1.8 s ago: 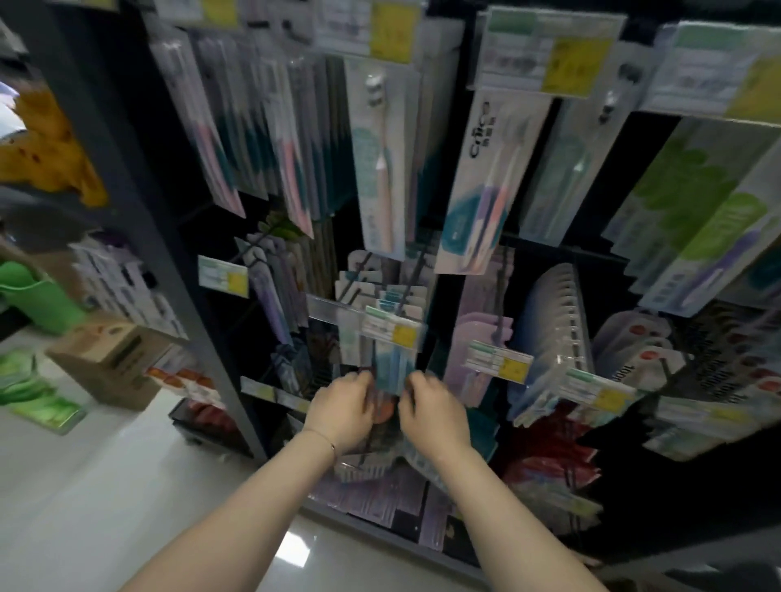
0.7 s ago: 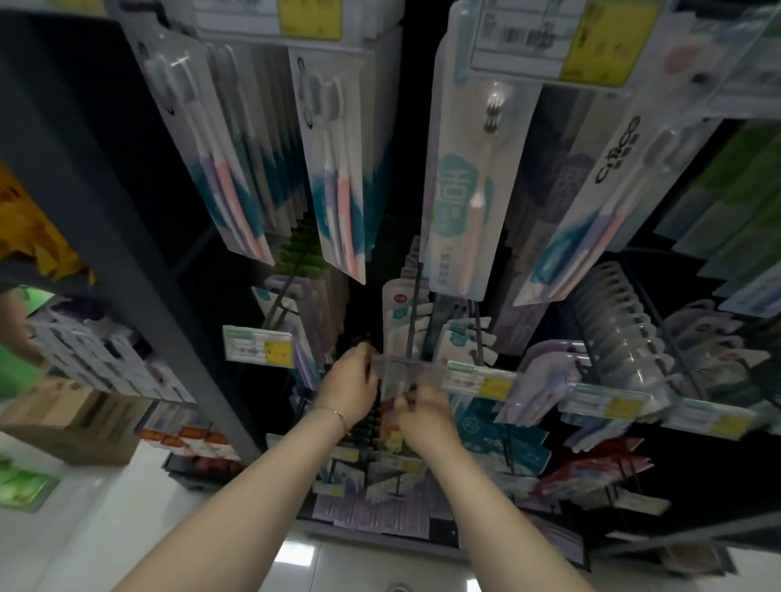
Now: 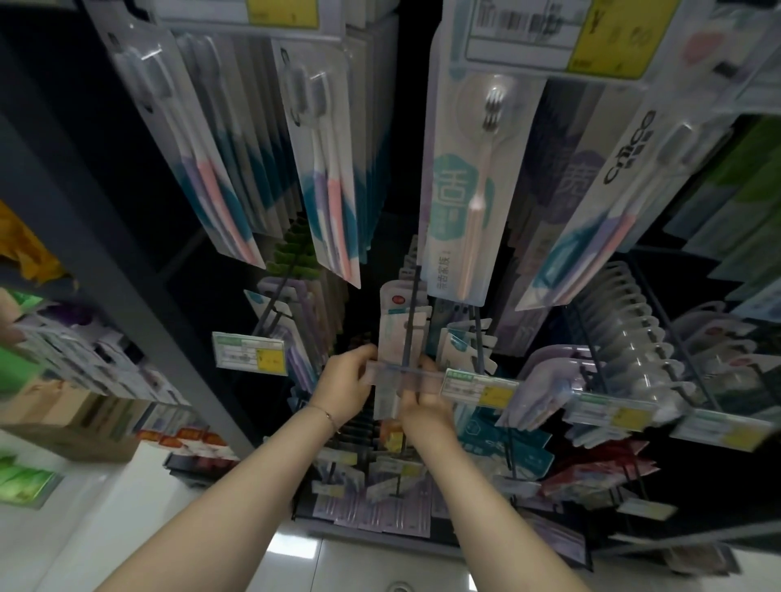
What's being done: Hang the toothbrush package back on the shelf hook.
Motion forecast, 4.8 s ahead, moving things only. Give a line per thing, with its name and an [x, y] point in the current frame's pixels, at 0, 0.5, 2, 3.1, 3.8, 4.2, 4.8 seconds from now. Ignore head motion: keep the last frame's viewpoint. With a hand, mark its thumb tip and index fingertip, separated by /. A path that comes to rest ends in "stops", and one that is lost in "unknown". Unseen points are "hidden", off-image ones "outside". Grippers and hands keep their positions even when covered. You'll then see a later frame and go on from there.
pink toothbrush package with teal label: [397, 360] [377, 394] [679, 362] outside outside [743, 276] [703, 228]
left hand: [377, 369]/[388, 372] [361, 389]/[367, 389] [673, 389]/[684, 378] outside outside [716, 302]/[728, 290] [677, 249]/[684, 241]
right hand: [405, 379]/[417, 362] [393, 393]/[385, 408] [708, 388]/[695, 408] outside outside [763, 290]/[747, 307] [740, 239]/[727, 259]

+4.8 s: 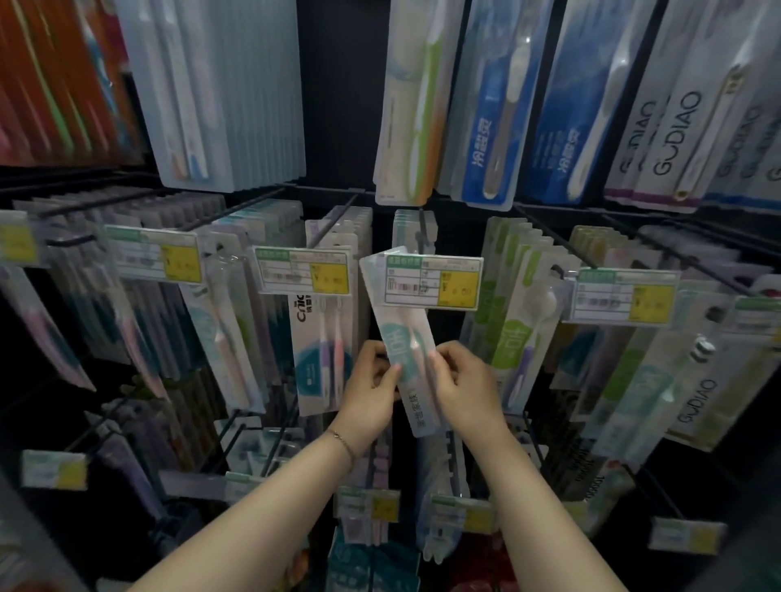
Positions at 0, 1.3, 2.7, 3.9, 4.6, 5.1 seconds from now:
pink toothbrush package with teal label: [405, 345] [411, 318] stops
purple twin toothbrush package: [128, 470] [128, 470] [128, 470] [120, 473] [93, 533] outside
left hand: [400, 361]/[400, 355] [323, 447]/[312, 445] [54, 542]/[54, 534] [106, 475]/[98, 480] [75, 529]/[80, 525] outside/[25, 588]
right hand: [434, 352]/[430, 367] [370, 425]/[377, 411] [59, 535]/[82, 517] [136, 476]/[131, 472] [112, 508]/[107, 517] outside

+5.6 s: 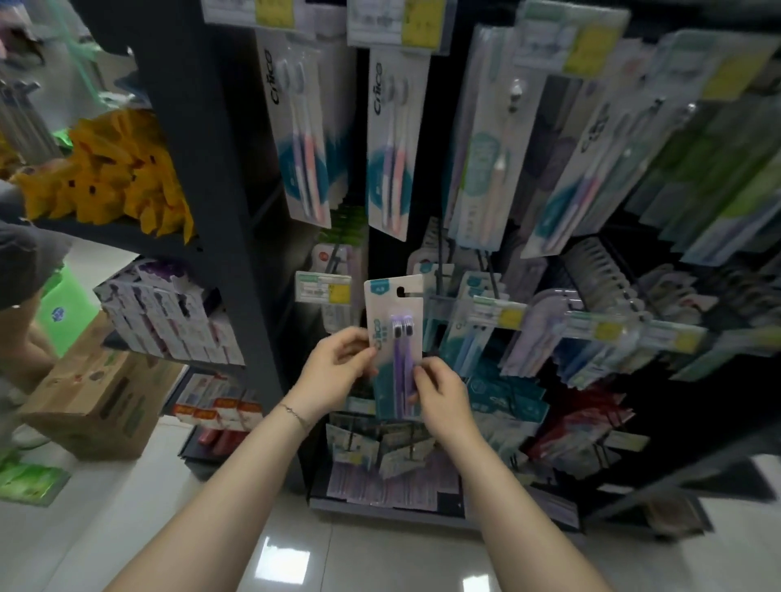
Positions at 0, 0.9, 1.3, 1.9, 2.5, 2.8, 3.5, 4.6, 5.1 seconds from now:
purple twin toothbrush package: [397, 348] [470, 379] [477, 357] [487, 346] [493, 347] [476, 346] [470, 345] [465, 337] [466, 336]
left hand: [373, 350]/[384, 344] [455, 387]/[463, 382] [465, 359]/[470, 355] [472, 346]/[473, 341] [471, 341]/[472, 343] [452, 337]/[459, 333] [454, 338]/[461, 340] [443, 334]/[454, 328] [444, 334]/[456, 327]
right hand: [417, 367]/[407, 375] [494, 388]/[489, 395] [505, 362]/[499, 369] [517, 351]/[510, 359] [510, 355]/[507, 368] [512, 353]/[501, 319] [484, 313]/[480, 297] [478, 310]/[475, 295] [477, 306]/[473, 300]

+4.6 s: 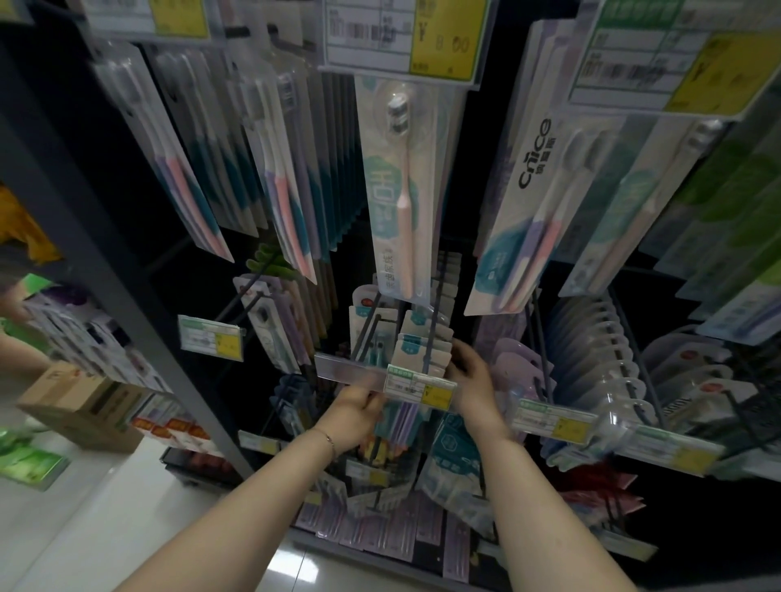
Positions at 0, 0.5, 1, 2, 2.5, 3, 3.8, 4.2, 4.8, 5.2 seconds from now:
pink toothbrush package with teal label: hidden hidden hidden [448, 430] [462, 485] [499, 476] [664, 391] [658, 303] [694, 247] [664, 237]
left hand: [385, 390]/[399, 383] [385, 389]/[399, 383] [386, 389]/[399, 384] [400, 394]/[399, 372] [428, 488]/[429, 454] [477, 489]/[483, 485] [628, 419]/[640, 416] [638, 347]/[649, 333] [663, 265]/[696, 233] [632, 264]/[641, 243]
right hand: [437, 360]/[438, 340] [435, 356]/[427, 349] [435, 352]/[423, 337] [463, 426]/[459, 441] [481, 476]/[481, 483] [526, 471]/[517, 467] [681, 422]/[659, 426] [690, 323]/[671, 329] [726, 244]/[699, 257] [693, 246]/[671, 260]

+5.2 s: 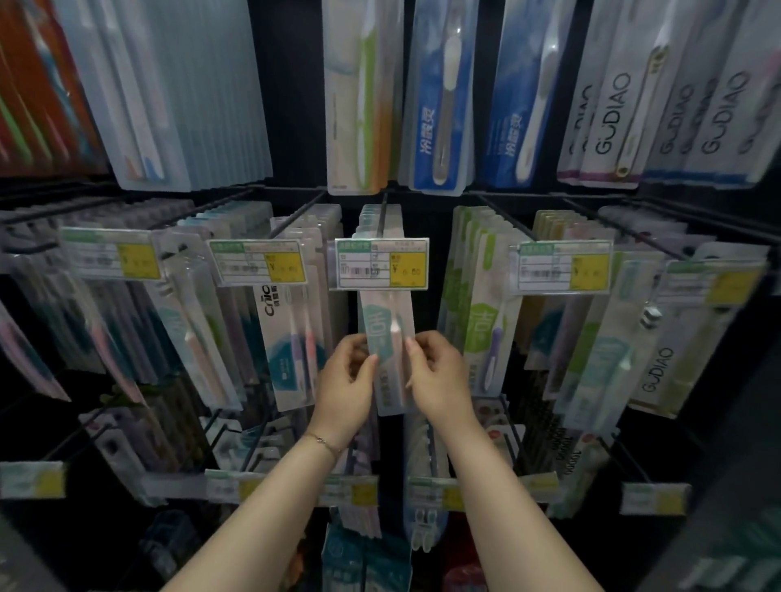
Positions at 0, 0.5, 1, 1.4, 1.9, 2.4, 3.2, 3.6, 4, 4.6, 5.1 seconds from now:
pink toothbrush package with teal label: [389, 332] [383, 317] [383, 317] [383, 317] [383, 317] [383, 317] [383, 317] [383, 317] hidden hidden hidden
mint toothbrush package with teal label: [619, 348] [619, 348] [619, 348] [619, 348] [610, 348] [612, 352] [544, 376] [460, 374] [392, 357] [389, 340] [377, 325]
left hand: [377, 353]/[379, 338] [387, 379]/[384, 371] [443, 422]/[436, 420] [529, 424]/[518, 415] [581, 393]/[577, 392] [590, 388]/[588, 395] [535, 411]/[533, 415] [461, 416]/[464, 416] [387, 389]/[389, 397] [374, 370]/[375, 375] [367, 381]/[352, 390]
right hand: [409, 335]/[402, 346] [425, 353]/[427, 346] [487, 408]/[490, 404] [594, 422]/[594, 413] [637, 398]/[624, 381] [646, 383]/[641, 393] [578, 392]/[575, 406] [500, 390]/[494, 403] [428, 362]/[421, 376] [420, 354]/[414, 370] [444, 381]/[443, 375]

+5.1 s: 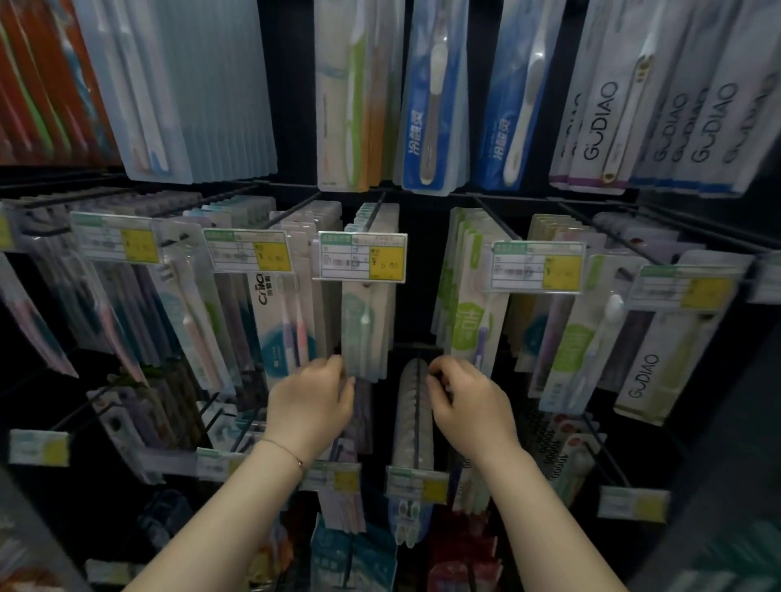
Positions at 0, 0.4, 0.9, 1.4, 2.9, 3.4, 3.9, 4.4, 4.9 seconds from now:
white toothbrush package with lime label: [587, 338] [587, 338] [587, 338] [592, 338] [598, 380] [513, 384] [494, 337] [487, 332] [493, 331]
left hand: [354, 372]/[339, 380] [456, 421]/[447, 414] [559, 379]/[547, 366] [563, 367]/[553, 378] [569, 415]/[564, 430] [503, 419]/[514, 418] [484, 373]/[485, 382] [475, 375]/[466, 369] [510, 401]/[483, 410]
right hand: [428, 376]/[429, 371] [510, 390]/[508, 385] [594, 381]/[595, 375] [603, 372]/[600, 377] [610, 405]/[600, 410] [544, 399]/[539, 413] [533, 356]/[528, 367] [524, 364]/[518, 367] [550, 389]/[556, 393]

